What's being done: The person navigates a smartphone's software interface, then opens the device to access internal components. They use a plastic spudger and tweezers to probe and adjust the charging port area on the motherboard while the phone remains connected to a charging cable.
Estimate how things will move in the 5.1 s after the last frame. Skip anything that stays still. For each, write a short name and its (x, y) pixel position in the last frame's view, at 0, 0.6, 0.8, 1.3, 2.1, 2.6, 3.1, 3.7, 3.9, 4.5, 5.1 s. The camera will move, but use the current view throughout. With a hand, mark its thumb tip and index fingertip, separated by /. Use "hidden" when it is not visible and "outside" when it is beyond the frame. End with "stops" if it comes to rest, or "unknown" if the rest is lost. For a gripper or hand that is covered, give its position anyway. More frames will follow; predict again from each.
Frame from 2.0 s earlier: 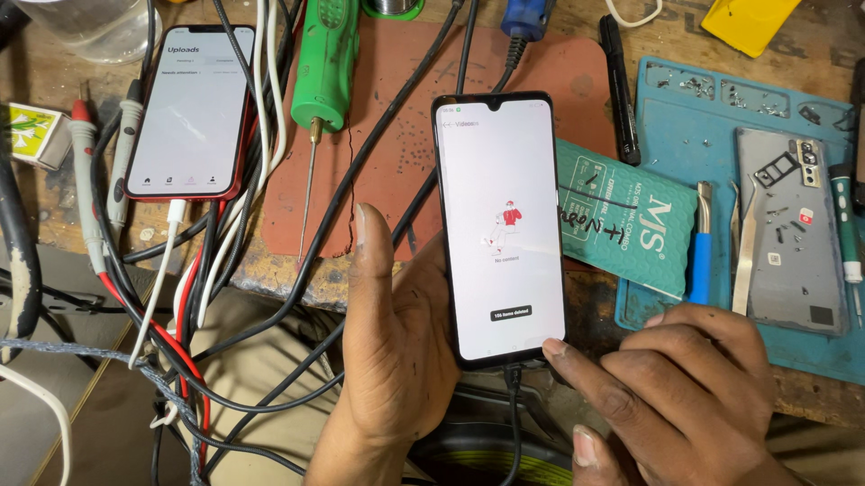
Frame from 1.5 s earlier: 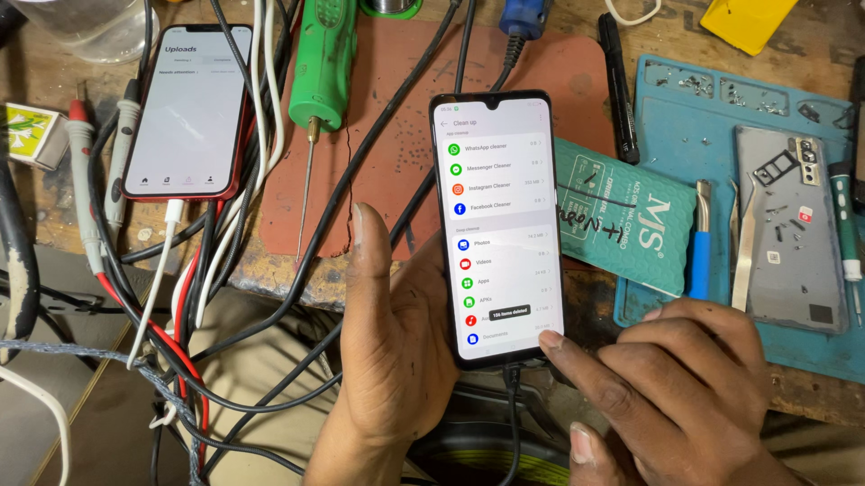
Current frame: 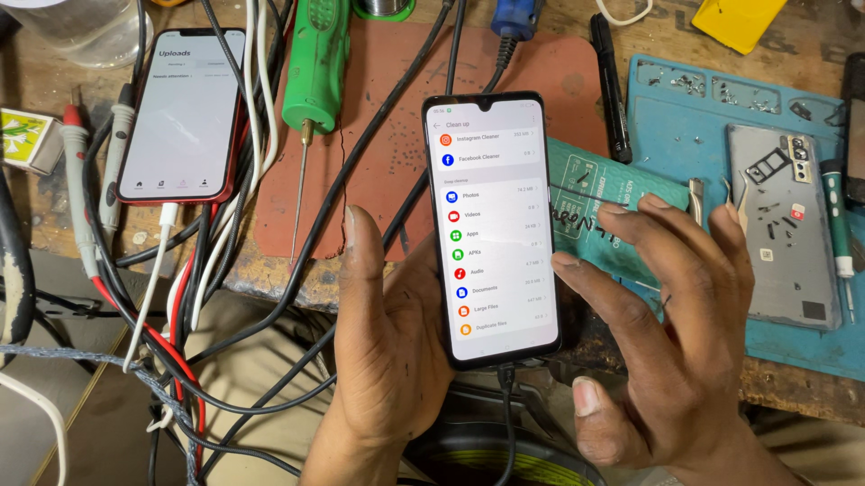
right hand: (591, 384)/(571, 261) (594, 390)/(557, 267) (602, 375)/(562, 306) (582, 397)/(547, 356) (575, 397)/(542, 353) (574, 395)/(541, 354) (574, 395)/(541, 354) (566, 394)/(529, 346) (550, 410)/(510, 353) (583, 404)/(536, 337) (576, 406)/(535, 326)

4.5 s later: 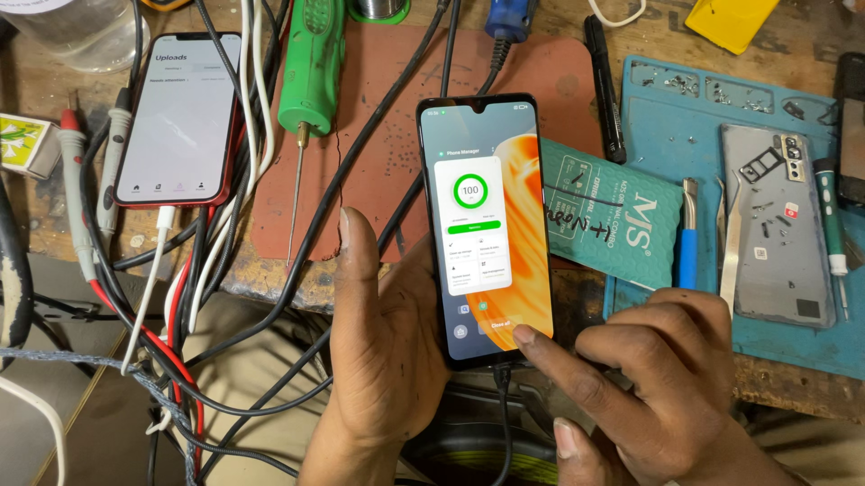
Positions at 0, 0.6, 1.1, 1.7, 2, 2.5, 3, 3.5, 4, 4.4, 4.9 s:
black smartphone with exposed back: (487, 231) (486, 232) (480, 234) (491, 242) (491, 249) (487, 239) (494, 245) (508, 254) (514, 259) (526, 279) (551, 298)
left hand: (342, 222)/(493, 216) (339, 219)/(501, 213) (334, 220)/(490, 216) (409, 245)/(465, 216) (431, 256)/(492, 250) (435, 257)/(473, 237) (444, 265)/(476, 249) (458, 267)/(489, 249) (499, 280)/(484, 225) (527, 306)/(480, 231) (396, 312)/(503, 250)
right hand: (580, 403)/(533, 337) (573, 405)/(532, 326) (549, 407)/(527, 331) (590, 306)/(589, 236) (568, 311)/(590, 247) (570, 303)/(587, 230) (572, 299)/(586, 223) (583, 301)/(590, 221) (562, 322)/(601, 221) (600, 288)/(647, 183) (581, 297)/(550, 203)

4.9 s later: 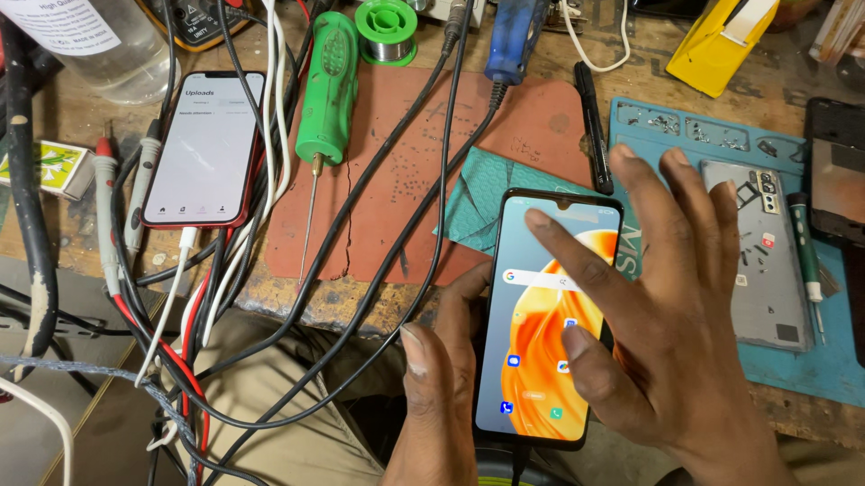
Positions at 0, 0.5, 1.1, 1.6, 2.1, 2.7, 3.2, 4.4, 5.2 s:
black smartphone with exposed back: (546, 319) (517, 293) (504, 287) stops
left hand: (399, 328)/(501, 273) (364, 306)/(470, 253) (346, 299)/(458, 247) (351, 304)/(463, 248) (355, 302)/(458, 250) (331, 302)/(455, 242) (338, 301)/(454, 246) (350, 298)/(459, 247) (348, 299)/(457, 248)
right hand: (574, 318)/(544, 228) (622, 345)/(567, 273) (557, 383)/(507, 352) (527, 385)/(485, 302) (598, 387)/(521, 320) (539, 446)/(514, 415) (561, 416)/(510, 369) (721, 433)/(644, 340) (595, 401)/(529, 362)

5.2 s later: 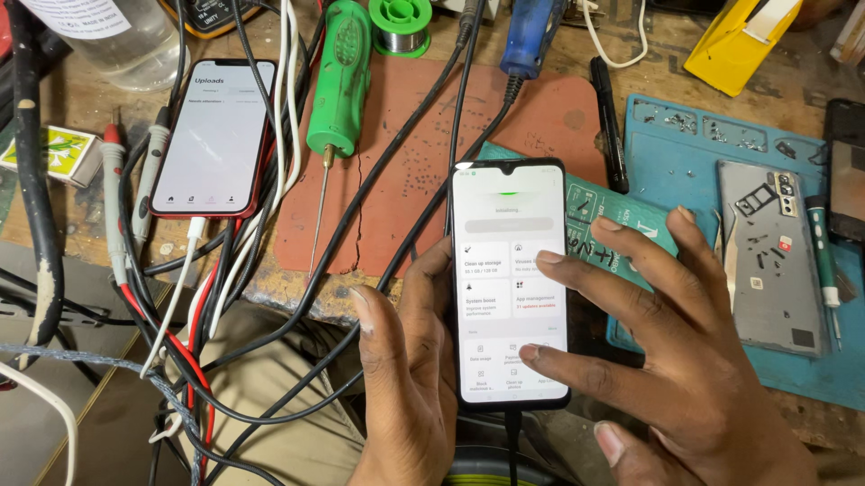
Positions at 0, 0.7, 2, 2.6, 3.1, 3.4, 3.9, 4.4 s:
black smartphone with exposed back: (511, 283) (510, 285) (513, 285) (513, 286) (515, 289) (532, 307) (532, 308) (507, 286)
left hand: (356, 294)/(464, 245) (360, 296)/(465, 244) (357, 293)/(473, 240) (364, 288)/(474, 238) (372, 287)/(469, 241) (406, 307)/(498, 257) (399, 306)/(503, 254) (349, 306)/(452, 246)
right hand: (605, 403)/(537, 362) (599, 386)/(538, 339) (572, 454)/(532, 408) (613, 388)/(548, 326) (600, 366)/(588, 246) (616, 357)/(638, 229) (614, 351)/(601, 258) (587, 435)/(576, 397)

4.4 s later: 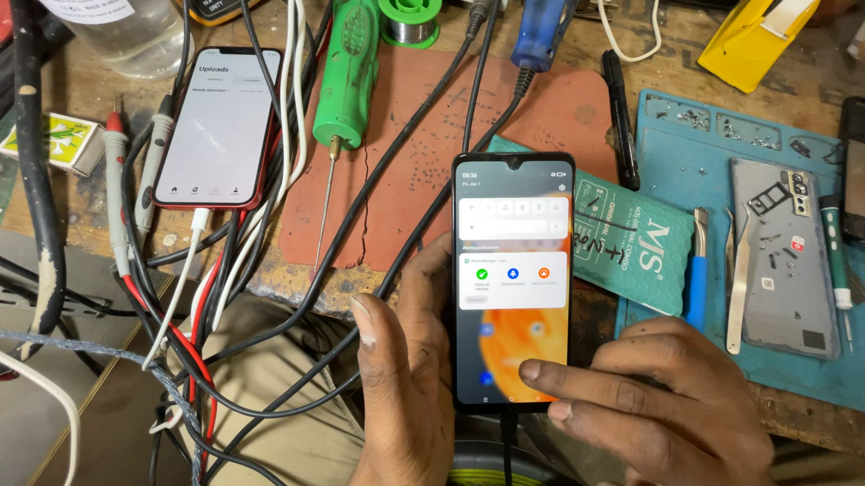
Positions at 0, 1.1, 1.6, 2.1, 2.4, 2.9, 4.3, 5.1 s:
black smartphone with exposed back: (514, 283) (438, 321) (508, 284) (542, 227) (541, 235) (536, 242) (547, 229) (551, 228)
left hand: (354, 301)/(457, 241) (419, 322)/(524, 239) (474, 264)/(505, 273) (520, 242)/(476, 152) (517, 257)/(475, 167) (521, 272)/(478, 176) (534, 239)/(515, 208) (483, 325)/(516, 257)
right hand: (593, 434)/(581, 396) (610, 378)/(594, 365) (568, 336)/(584, 254) (565, 293)/(604, 228) (567, 301)/(599, 229) (572, 312)/(597, 232) (762, 241)/(781, 236) (684, 319)/(695, 272)

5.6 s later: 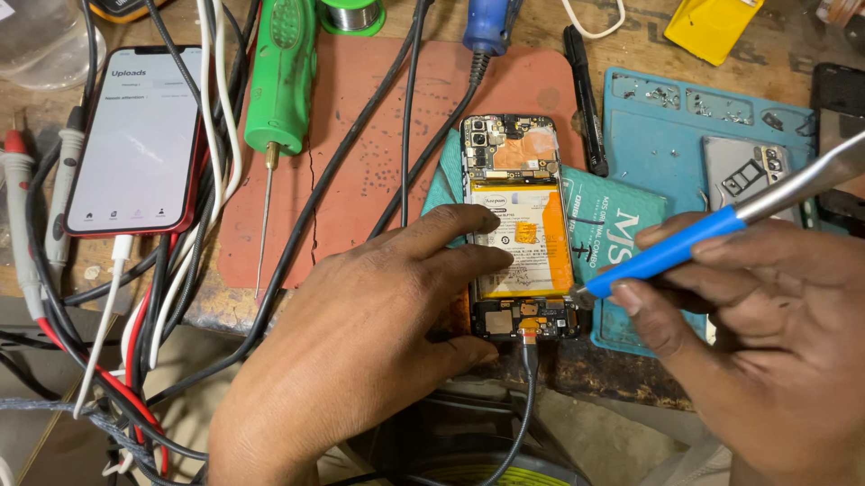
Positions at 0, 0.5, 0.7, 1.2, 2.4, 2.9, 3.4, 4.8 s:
blue-handled metal pry tool: (723, 223) (620, 267) (610, 280) (600, 294) (661, 348) (664, 367) (670, 366) (704, 354)
right hand: (662, 314)/(723, 255) (583, 312)/(601, 210) (584, 318)/(610, 232) (585, 310)/(629, 234) (612, 359)/(646, 311) (598, 369)/(626, 330) (600, 377)/(626, 331) (620, 347)/(653, 299)

